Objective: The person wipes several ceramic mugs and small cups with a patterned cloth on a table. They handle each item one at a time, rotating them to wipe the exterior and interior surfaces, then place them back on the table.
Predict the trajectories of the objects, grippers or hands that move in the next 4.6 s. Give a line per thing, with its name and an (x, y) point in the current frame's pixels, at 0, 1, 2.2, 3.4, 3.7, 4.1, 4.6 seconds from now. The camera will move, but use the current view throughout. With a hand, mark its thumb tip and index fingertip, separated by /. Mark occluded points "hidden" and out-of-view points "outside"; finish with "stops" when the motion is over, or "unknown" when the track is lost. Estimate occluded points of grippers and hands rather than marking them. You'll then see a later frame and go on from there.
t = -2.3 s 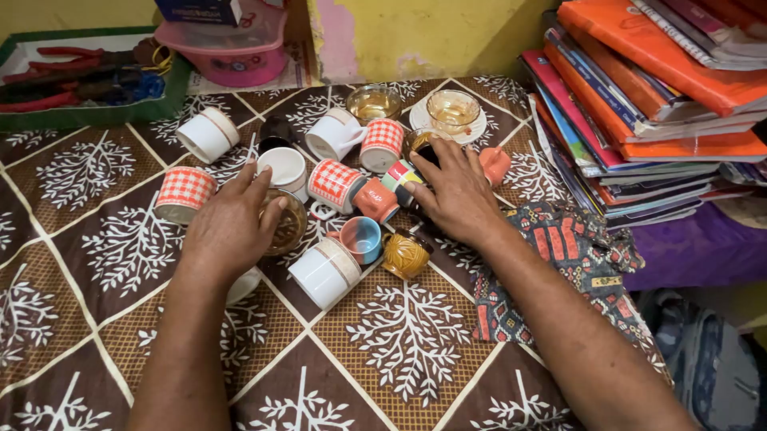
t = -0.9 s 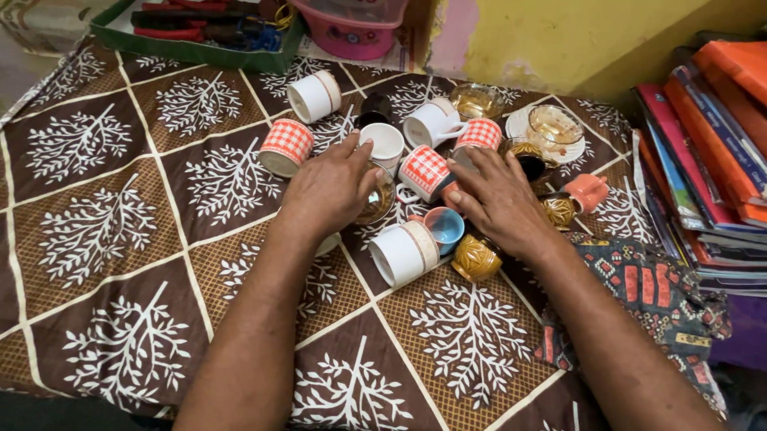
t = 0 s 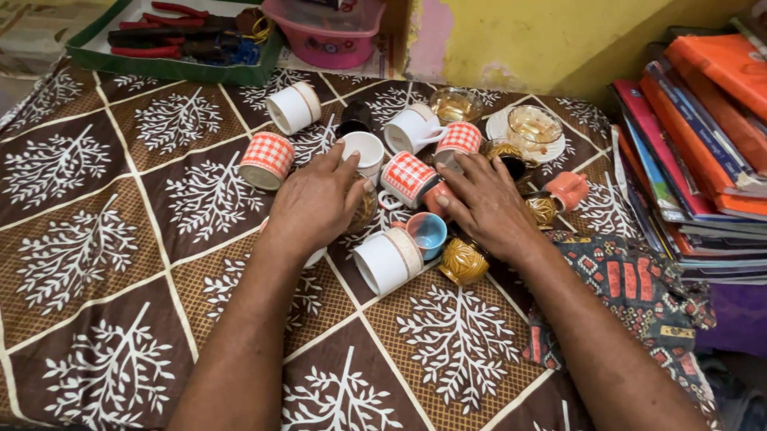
white mug with gold band: (411, 128) (411, 128) (411, 128) (411, 128) (411, 128) (411, 128) (395, 122)
small pink and blue cup: (567, 189) (567, 189) (567, 189) (571, 180) (553, 189) stops
left hand: (366, 184)/(353, 154) (385, 199)/(378, 169) (393, 203)/(390, 172) (482, 205)/(479, 182) (469, 199)/(468, 171) (422, 179)/(421, 150) (383, 165)/(380, 139)
right hand: (440, 199)/(442, 163) (453, 203)/(453, 172) (497, 187)/(505, 157) (576, 164)/(576, 154) (558, 153)/(560, 149) (483, 138)/(486, 135) (413, 128)/(415, 121)

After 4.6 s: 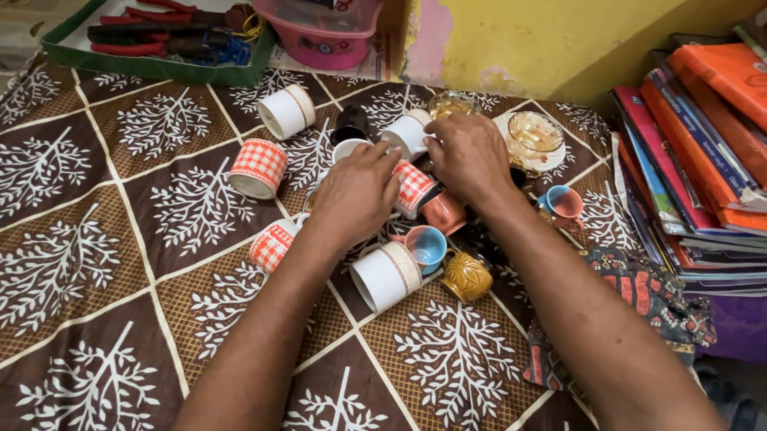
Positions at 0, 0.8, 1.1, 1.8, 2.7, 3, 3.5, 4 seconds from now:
white mug with gold band: (409, 132) (408, 133) (405, 127) (403, 117) (410, 137) (411, 141) (400, 143) (403, 149)
dark patterned cloth: (629, 305) (629, 305) (629, 305) (629, 305) (629, 305) (618, 344) (645, 294) (579, 255)
left hand: (397, 178)/(395, 151) (396, 173)/(391, 144) (392, 165)/(386, 131) (388, 124)/(368, 115) (384, 132)/(381, 116) (382, 134)/(383, 117) (361, 126)/(388, 114) (365, 125)/(403, 114)
right hand: (428, 140)/(431, 133) (401, 148)/(423, 104) (398, 141)/(419, 96) (398, 145)/(428, 88) (564, 241)/(575, 233) (592, 282)/(593, 268) (738, 209)/(714, 222) (677, 136)/(668, 124)

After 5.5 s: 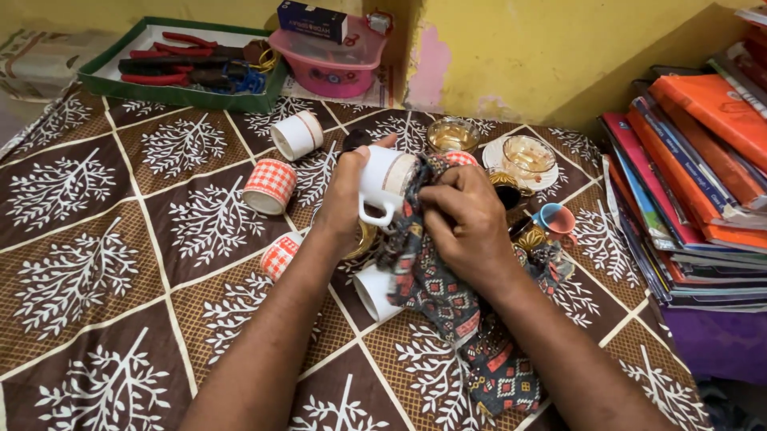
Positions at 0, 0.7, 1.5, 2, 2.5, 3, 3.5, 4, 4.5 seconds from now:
white mug with gold band: (388, 177) (381, 178) (393, 184) (396, 189) (393, 190) (393, 194) (387, 192) (392, 184) (389, 190)
dark patterned cloth: (455, 299) (444, 298) (463, 311) (468, 311) (476, 307) (467, 305) (454, 307) stops
left hand: (360, 147)/(400, 137) (355, 146)/(398, 137) (365, 149)/(406, 145) (373, 154)/(413, 154) (365, 142)/(405, 153) (357, 137)/(396, 159) (358, 131)/(393, 164) (352, 137)/(392, 144) (366, 135)/(383, 176)
right hand: (428, 207)/(425, 190) (416, 217)/(419, 188) (398, 252)/(405, 201) (396, 251)/(403, 203) (408, 227)/(402, 212) (405, 242)/(389, 213) (396, 238)/(393, 222) (401, 238)/(406, 232) (395, 239)/(396, 219)

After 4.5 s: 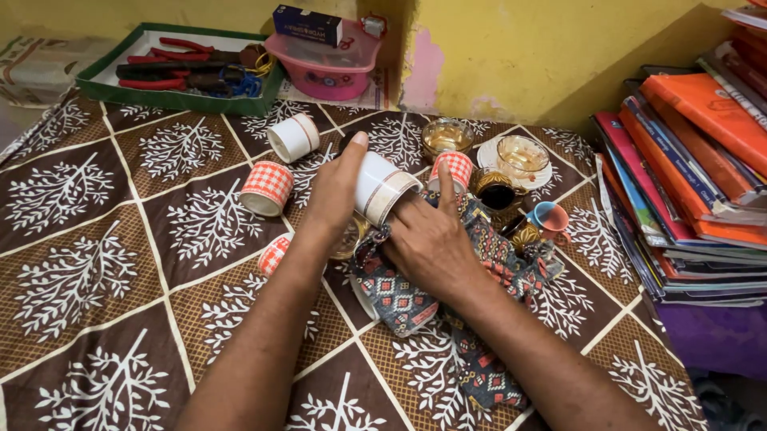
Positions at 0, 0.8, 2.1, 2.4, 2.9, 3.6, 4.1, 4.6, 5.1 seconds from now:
left hand: (360, 135)/(377, 176) (357, 139)/(382, 165) (345, 142)/(383, 162) (348, 139)/(388, 151) (372, 148)/(389, 160) (360, 139)/(387, 163) (353, 142)/(386, 147) (370, 140)/(388, 161) (357, 145)/(386, 150)
right hand: (390, 238)/(390, 218) (388, 245)/(386, 219) (399, 235)/(378, 211) (399, 234)/(386, 205) (389, 242)/(396, 222) (390, 248)/(397, 226) (401, 227)/(386, 214) (385, 251)/(395, 220) (400, 226)/(410, 231)

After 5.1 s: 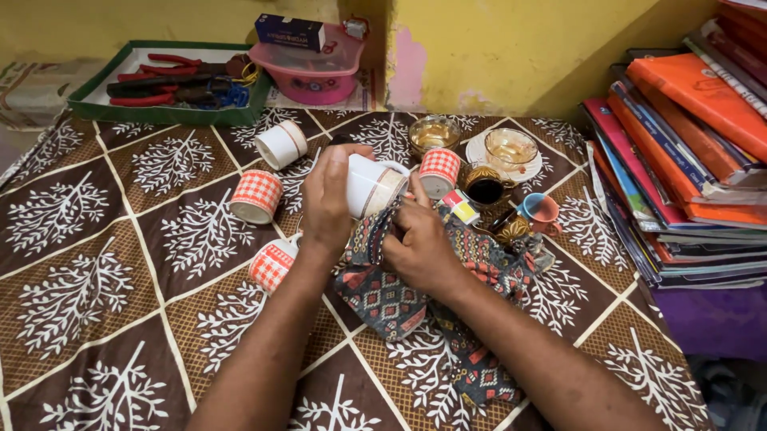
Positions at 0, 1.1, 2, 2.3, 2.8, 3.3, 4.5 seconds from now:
left hand: (335, 151)/(367, 154) (338, 144)/(376, 156) (349, 149)/(377, 159) (350, 150)/(371, 159) (353, 150)/(375, 157) (339, 150)/(365, 157) (339, 147)/(366, 150)
right hand: (388, 228)/(399, 232) (381, 248)/(381, 220) (378, 252)/(385, 227) (378, 243)/(376, 220) (386, 237)/(393, 226) (385, 220)/(368, 218) (388, 227)/(372, 213)

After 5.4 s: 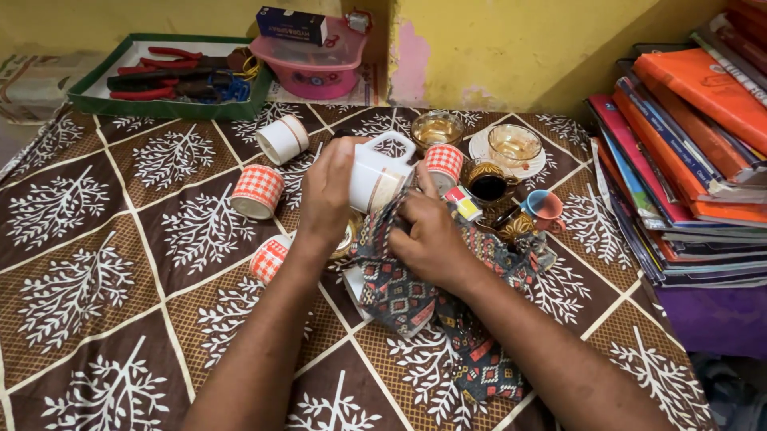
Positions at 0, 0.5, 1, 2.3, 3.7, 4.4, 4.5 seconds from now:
white mug with gold band: (378, 180) (375, 186) (376, 184) (374, 194) (353, 178) stops
dark patterned cloth: (431, 297) (432, 296) (443, 299) (435, 303) (436, 268) (433, 256) (427, 256)
left hand: (342, 144)/(368, 147) (336, 144)/(369, 155) (346, 141)/(380, 148) (351, 143)/(374, 159) (307, 128)/(348, 139) (311, 127)/(356, 138) (311, 129)/(357, 141)
right hand: (393, 226)/(377, 205) (387, 234)/(376, 213) (398, 234)/(401, 220) (380, 242)/(375, 222) (433, 181)/(437, 166) (427, 172)/(423, 157) (405, 193)/(397, 174)

